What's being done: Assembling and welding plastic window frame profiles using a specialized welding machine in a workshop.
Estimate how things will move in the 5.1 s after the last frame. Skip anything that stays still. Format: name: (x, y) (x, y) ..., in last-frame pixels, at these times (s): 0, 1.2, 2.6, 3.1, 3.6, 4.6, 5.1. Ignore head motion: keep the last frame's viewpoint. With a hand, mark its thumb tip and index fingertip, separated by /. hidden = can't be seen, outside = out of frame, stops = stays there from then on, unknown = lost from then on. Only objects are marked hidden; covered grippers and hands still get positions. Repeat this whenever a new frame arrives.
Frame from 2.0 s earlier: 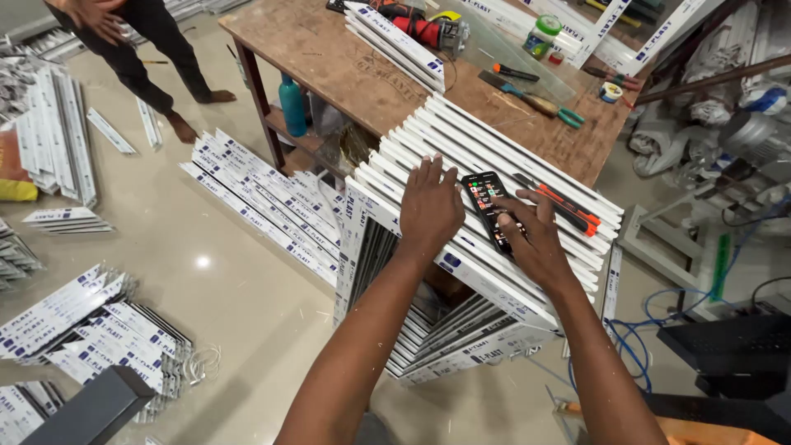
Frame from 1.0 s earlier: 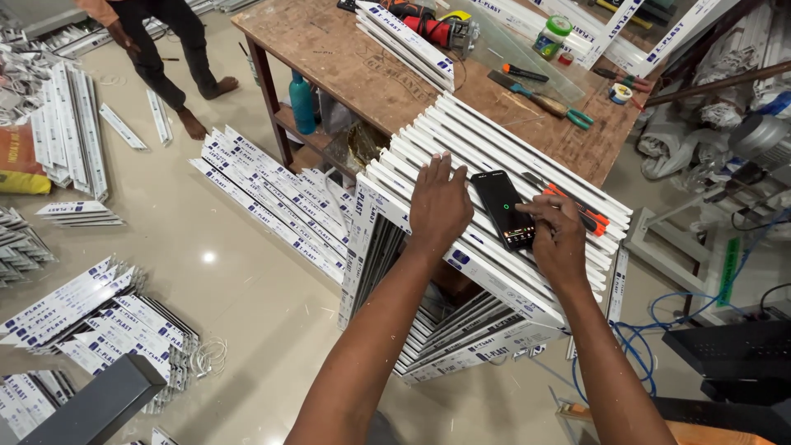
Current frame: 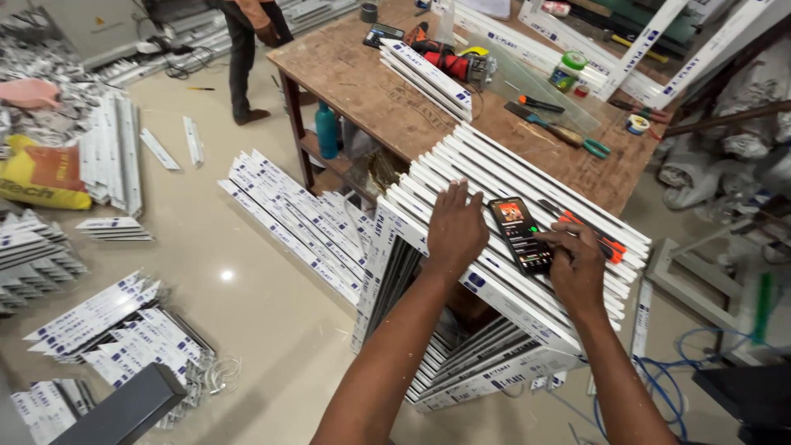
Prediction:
left hand: (478, 209)/(478, 192) (476, 208)/(476, 191) outside/(296, 434) outside outside outside outside
right hand: (563, 251)/(541, 234) (558, 241)/(541, 223) (482, 238)/(479, 233) unknown

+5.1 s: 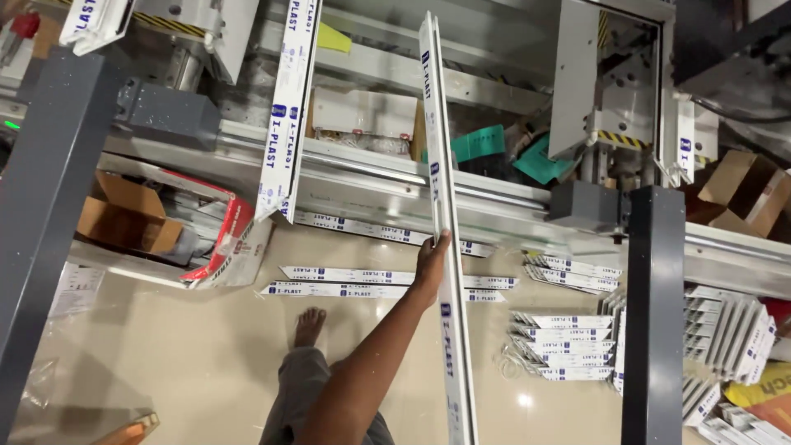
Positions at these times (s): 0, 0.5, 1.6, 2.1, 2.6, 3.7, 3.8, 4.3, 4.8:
straight white profile with slot: (445, 235) (440, 266) hidden hidden (454, 177) (379, 4) (379, 4) (375, 23) (378, 17)
U-shaped white window frame: (93, 22) (93, 22) (93, 22) outside (362, 91) (339, 178) (339, 178) (341, 187) (342, 186)
left hand: (448, 239)/(446, 245) (450, 301)/(439, 288) outside outside (378, 99)/(372, 90) (350, 118)/(324, 123) (351, 119)/(325, 124) (359, 130)/(339, 138) (362, 131)/(343, 139)
right hand: (481, 412)/(478, 381) (429, 328)/(451, 290) unknown

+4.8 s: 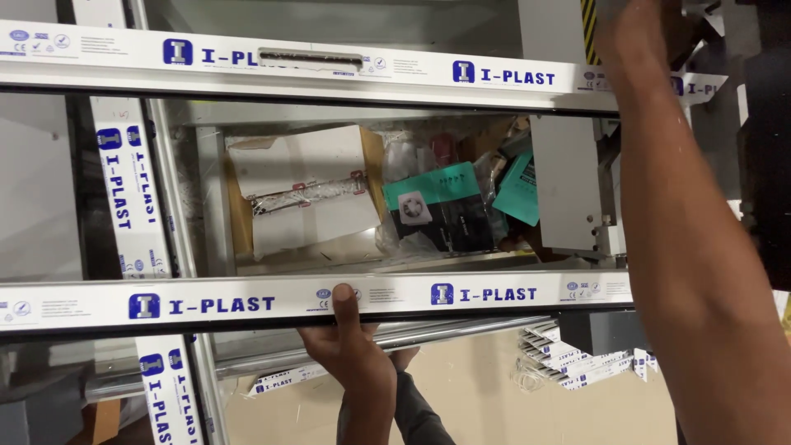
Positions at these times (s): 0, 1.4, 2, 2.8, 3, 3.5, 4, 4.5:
straight white profile with slot: (315, 67) hidden outside stops
U-shaped white window frame: (344, 299) (338, 280) (394, 258) outside outside outside outside outside
left hand: (344, 294)/(324, 290) (347, 269)/(326, 267) (411, 266)/(391, 254) (403, 409)/(372, 379) outside/(350, 406) outside unknown

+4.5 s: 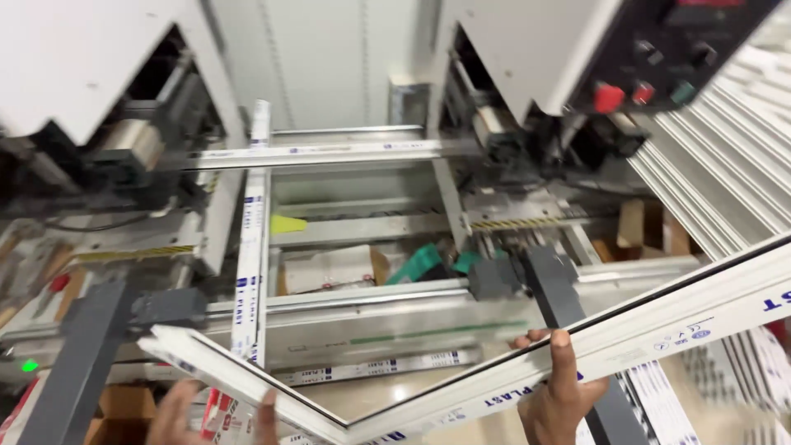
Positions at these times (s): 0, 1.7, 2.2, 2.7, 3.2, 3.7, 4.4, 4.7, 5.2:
U-shaped white window frame: (593, 349) (311, 350) (277, 358) (243, 350) (254, 361) (204, 348) (182, 359) (175, 357) (172, 365)
left hand: (267, 391)/(226, 371) outside unknown
right hand: (557, 335)/(557, 329) (380, 386)/(384, 388) (366, 399)/(368, 401) (365, 399)/(370, 401) (376, 396)/(381, 398) (376, 399)/(377, 399) (365, 401)/(371, 406) (362, 399)/(370, 408) (360, 406)/(366, 415)

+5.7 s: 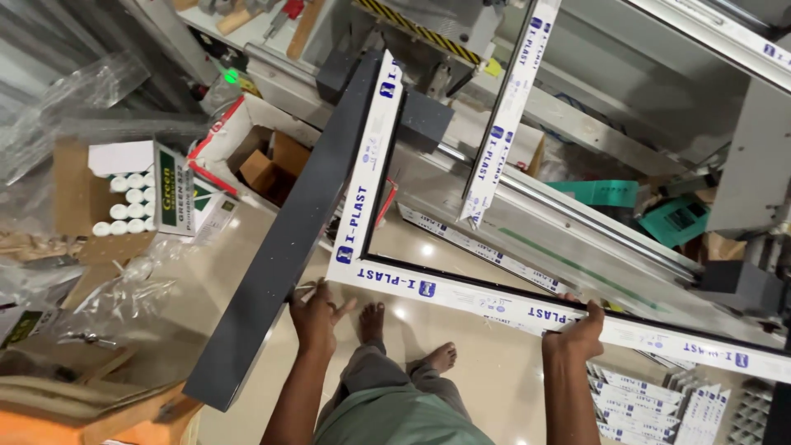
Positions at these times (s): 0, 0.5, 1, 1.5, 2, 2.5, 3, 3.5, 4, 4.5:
U-shaped white window frame: (587, 324) (618, 308) (677, 313) (684, 155) (684, 155) (684, 155) (615, 154) outside (621, 126) (617, 129)
left hand: (325, 285)/(322, 287) (347, 256)/(353, 250) (402, 222)/(382, 210) (415, 279)/(411, 267) (449, 300)/(439, 279) (564, 208)/(556, 188) (531, 109)/(520, 116) (632, 132)/(619, 133) outside outside
right hand: (590, 304)/(586, 305) (625, 296)/(612, 293) (631, 274)/(617, 272) (565, 189)/(583, 165) (579, 207)/(612, 174) (646, 273)/(644, 264) (753, 303)/(755, 300) (748, 306)/(751, 302) outside outside

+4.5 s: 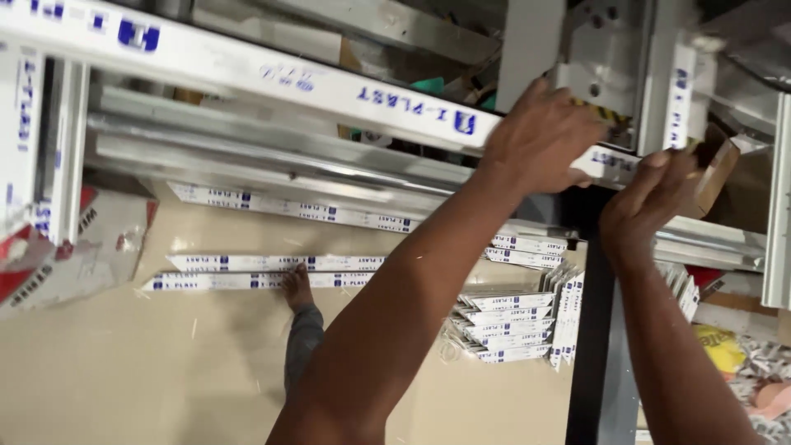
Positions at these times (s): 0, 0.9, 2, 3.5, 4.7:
U-shaped white window frame: (321, 87) (372, 188) (328, 191) (311, 171) (211, 98)
left hand: (579, 185)/(591, 128) (561, 188)/(548, 148) (549, 186)/(525, 150) (539, 178)/(521, 138) (134, 226)/(67, 161)
right hand: (659, 158)/(651, 163) outside (611, 121)/(609, 145) (674, 152)/(666, 163) (522, 239)/(522, 228)

